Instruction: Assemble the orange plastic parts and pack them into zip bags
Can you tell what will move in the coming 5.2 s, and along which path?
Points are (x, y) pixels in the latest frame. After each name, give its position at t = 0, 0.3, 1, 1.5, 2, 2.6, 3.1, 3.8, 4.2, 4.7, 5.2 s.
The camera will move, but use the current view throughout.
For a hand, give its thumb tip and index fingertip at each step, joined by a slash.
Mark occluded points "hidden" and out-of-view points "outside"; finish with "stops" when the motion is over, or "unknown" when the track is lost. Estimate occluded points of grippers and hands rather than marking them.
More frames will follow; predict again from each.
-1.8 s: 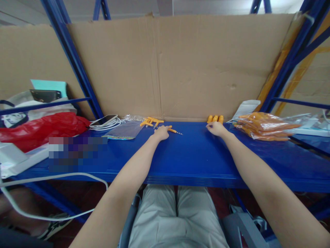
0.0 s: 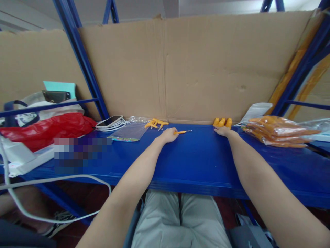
orange plastic cap: hidden (222, 123) (203, 128) (203, 129) (200, 128) (197, 133) (197, 131) (192, 130) stops

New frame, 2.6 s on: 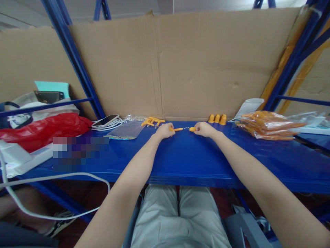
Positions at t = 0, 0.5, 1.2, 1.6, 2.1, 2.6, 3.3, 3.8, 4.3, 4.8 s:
right hand: (195, 131)/(198, 133) (195, 130)/(197, 133) (189, 131)/(189, 132) (191, 130)/(189, 129) (190, 123)/(191, 124) (191, 125)/(191, 129) (190, 122)/(191, 130) (189, 124)/(191, 131) (188, 122)/(191, 130) (189, 120)/(189, 130)

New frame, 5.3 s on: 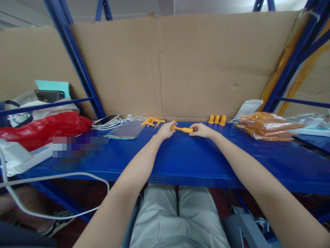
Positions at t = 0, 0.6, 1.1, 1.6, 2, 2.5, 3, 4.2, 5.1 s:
orange T-handle corkscrew: (178, 128) (190, 125) (201, 124) stops
orange plastic cap: (188, 130) (195, 128) (203, 126) (202, 126) (202, 126) hidden hidden hidden hidden
orange T-handle corkscrew: hidden hidden hidden hidden hidden hidden (163, 124) (168, 135) (165, 127)
left hand: (174, 131)/(176, 126) (173, 130)/(176, 122) (167, 129)/(166, 128) (169, 130)/(170, 128) (160, 130)/(162, 127) (161, 130)/(165, 125) (159, 127)/(159, 126) (172, 131)/(169, 131) (165, 127)/(165, 129)
right hand: (189, 135)/(188, 131) (191, 128)/(196, 132) (197, 126)/(200, 128) unknown

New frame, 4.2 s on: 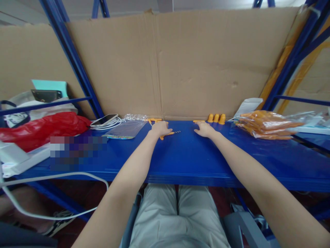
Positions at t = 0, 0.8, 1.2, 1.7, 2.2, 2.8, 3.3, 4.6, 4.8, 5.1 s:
orange T-handle corkscrew: (168, 134) (165, 127) (168, 127) (169, 127) (171, 128) (173, 130) (173, 129) (173, 127) (172, 127) (175, 127)
orange plastic cap: hidden hidden hidden hidden (220, 123) (200, 113) (188, 126) (182, 125) (183, 126) (185, 127)
left hand: (171, 130)/(168, 130) (164, 127)/(164, 129) (167, 127)/(166, 128) (167, 128)/(167, 127) (167, 130)/(168, 130) (169, 132)/(169, 133) (169, 131)/(169, 132) (167, 127)/(169, 126) (168, 127)/(170, 126) (170, 127)/(172, 126)
right hand: (194, 129)/(193, 122) (195, 129)/(193, 123) (194, 128)/(193, 122) (216, 123)/(216, 121) (217, 123)/(217, 121) (202, 117)/(198, 112) (193, 125)/(186, 126) (183, 128)/(179, 119) (183, 128)/(181, 119) (187, 129)/(185, 121)

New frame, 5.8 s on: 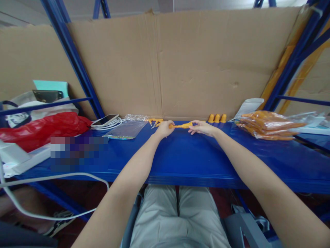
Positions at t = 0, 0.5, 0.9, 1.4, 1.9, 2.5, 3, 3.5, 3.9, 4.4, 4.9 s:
right hand: (187, 126)/(188, 125) (187, 122)/(188, 129) (188, 122)/(189, 129) (189, 119)/(190, 131) (190, 122)/(189, 128) (188, 124)/(188, 129) (187, 127)/(187, 127) (187, 125)/(187, 129) (187, 124)/(188, 129) (187, 124)/(188, 130) (187, 119)/(189, 131)

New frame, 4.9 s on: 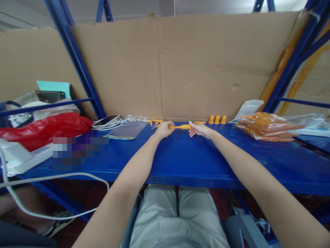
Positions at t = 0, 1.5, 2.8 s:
right hand: (187, 120)/(189, 132) (186, 129)/(187, 128) (187, 128)/(187, 129)

